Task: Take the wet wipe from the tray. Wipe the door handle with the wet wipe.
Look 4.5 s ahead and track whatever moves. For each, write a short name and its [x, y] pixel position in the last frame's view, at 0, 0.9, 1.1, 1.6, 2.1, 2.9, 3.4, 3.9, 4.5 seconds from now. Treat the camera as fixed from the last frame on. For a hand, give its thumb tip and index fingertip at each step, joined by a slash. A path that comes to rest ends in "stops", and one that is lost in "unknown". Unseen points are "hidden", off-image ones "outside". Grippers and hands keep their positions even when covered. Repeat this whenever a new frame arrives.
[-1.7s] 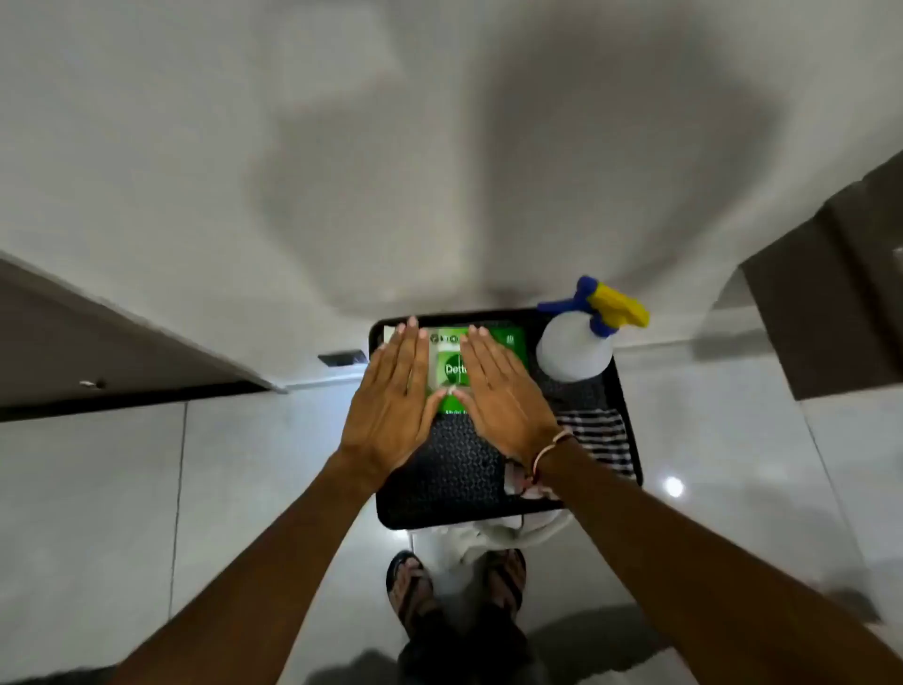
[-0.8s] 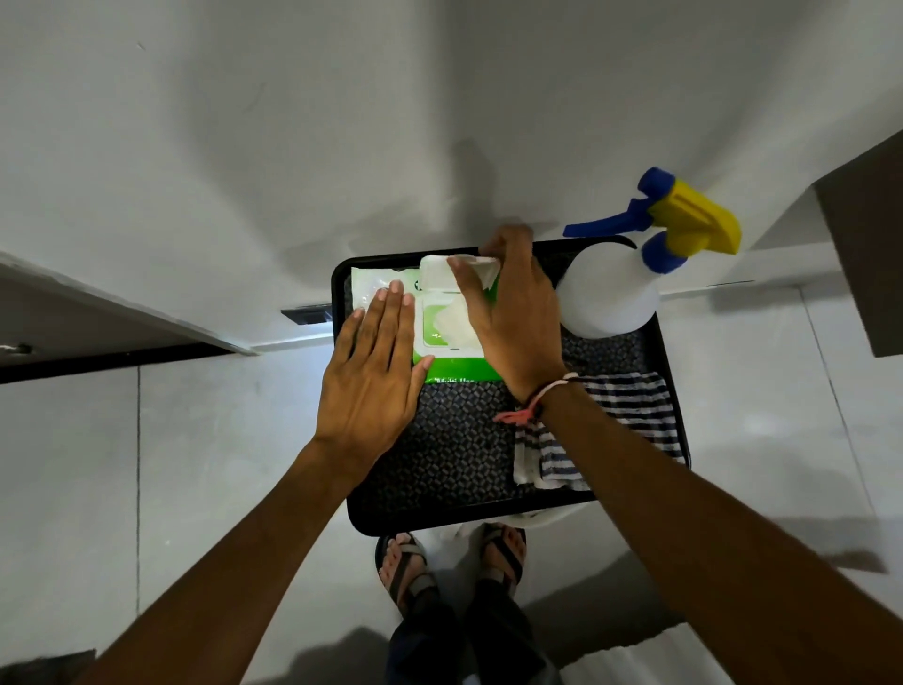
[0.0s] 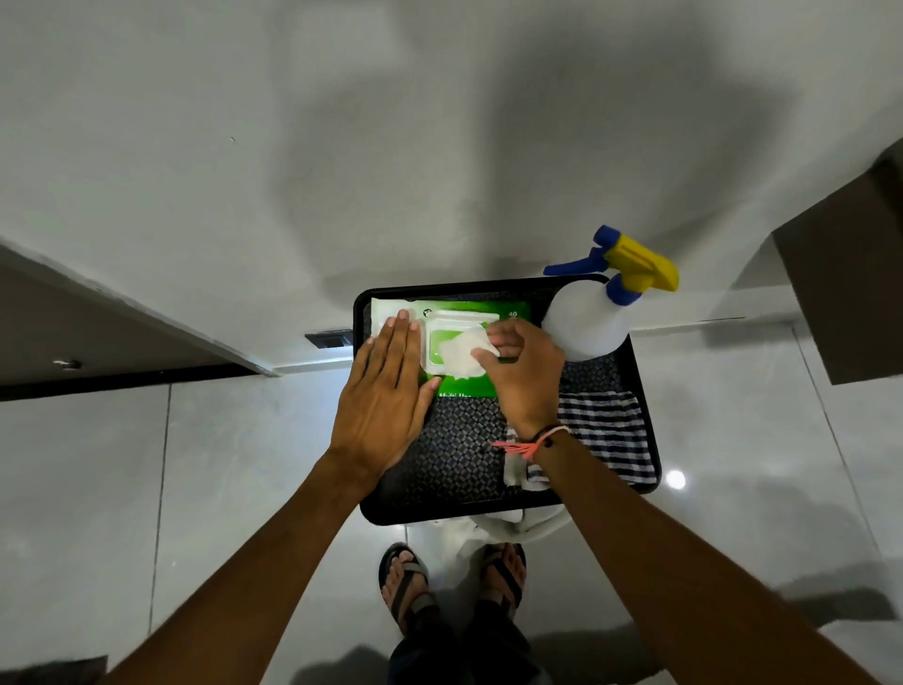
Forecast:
white wet wipe: [467, 352] outside hidden hidden hidden hidden hidden hidden hidden
right hand: [476, 353]/[488, 336] outside unknown

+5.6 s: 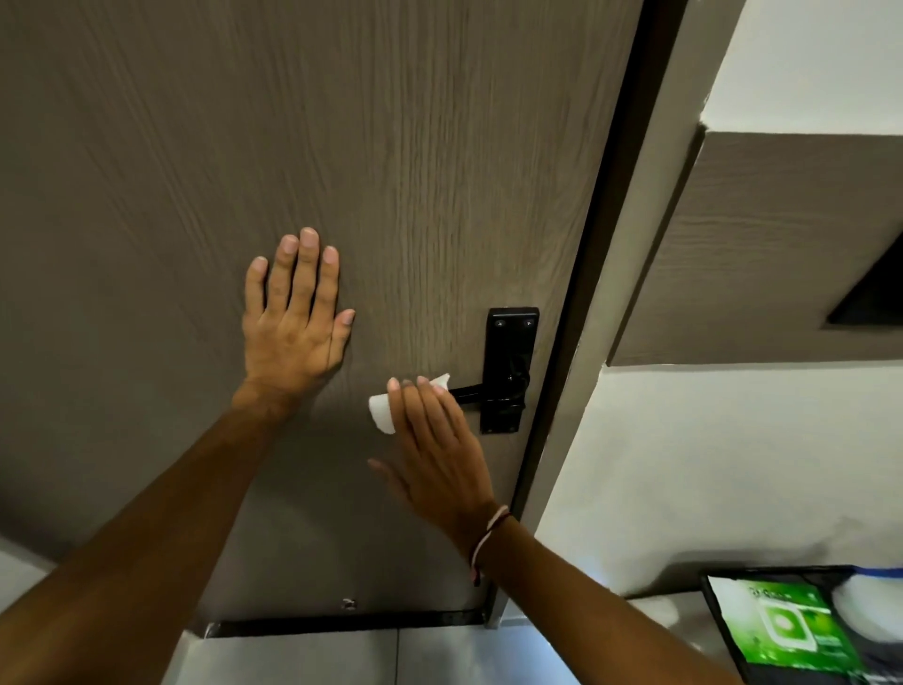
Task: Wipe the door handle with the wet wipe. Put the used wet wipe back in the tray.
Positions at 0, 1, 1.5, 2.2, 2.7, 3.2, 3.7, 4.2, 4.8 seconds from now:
white wet wipe: [406, 404] [456, 393] [485, 392] [477, 396] [402, 389] [504, 385] [417, 398] [561, 444] [875, 598]
left hand: [343, 302]/[315, 243] [342, 301]/[315, 243] [340, 299]/[310, 242] [340, 302]/[311, 244] [342, 299]/[311, 241] [345, 302]/[318, 243] [346, 322]/[319, 260] [541, 455]/[531, 415] [843, 591]/[818, 555]
right hand: [373, 450]/[402, 383] [448, 446]/[456, 395] [452, 441]/[478, 394] [448, 448]/[473, 401] [411, 433]/[405, 386] [471, 428]/[505, 380] [416, 414]/[417, 375] [566, 439]/[571, 422] [890, 591]/[883, 582]

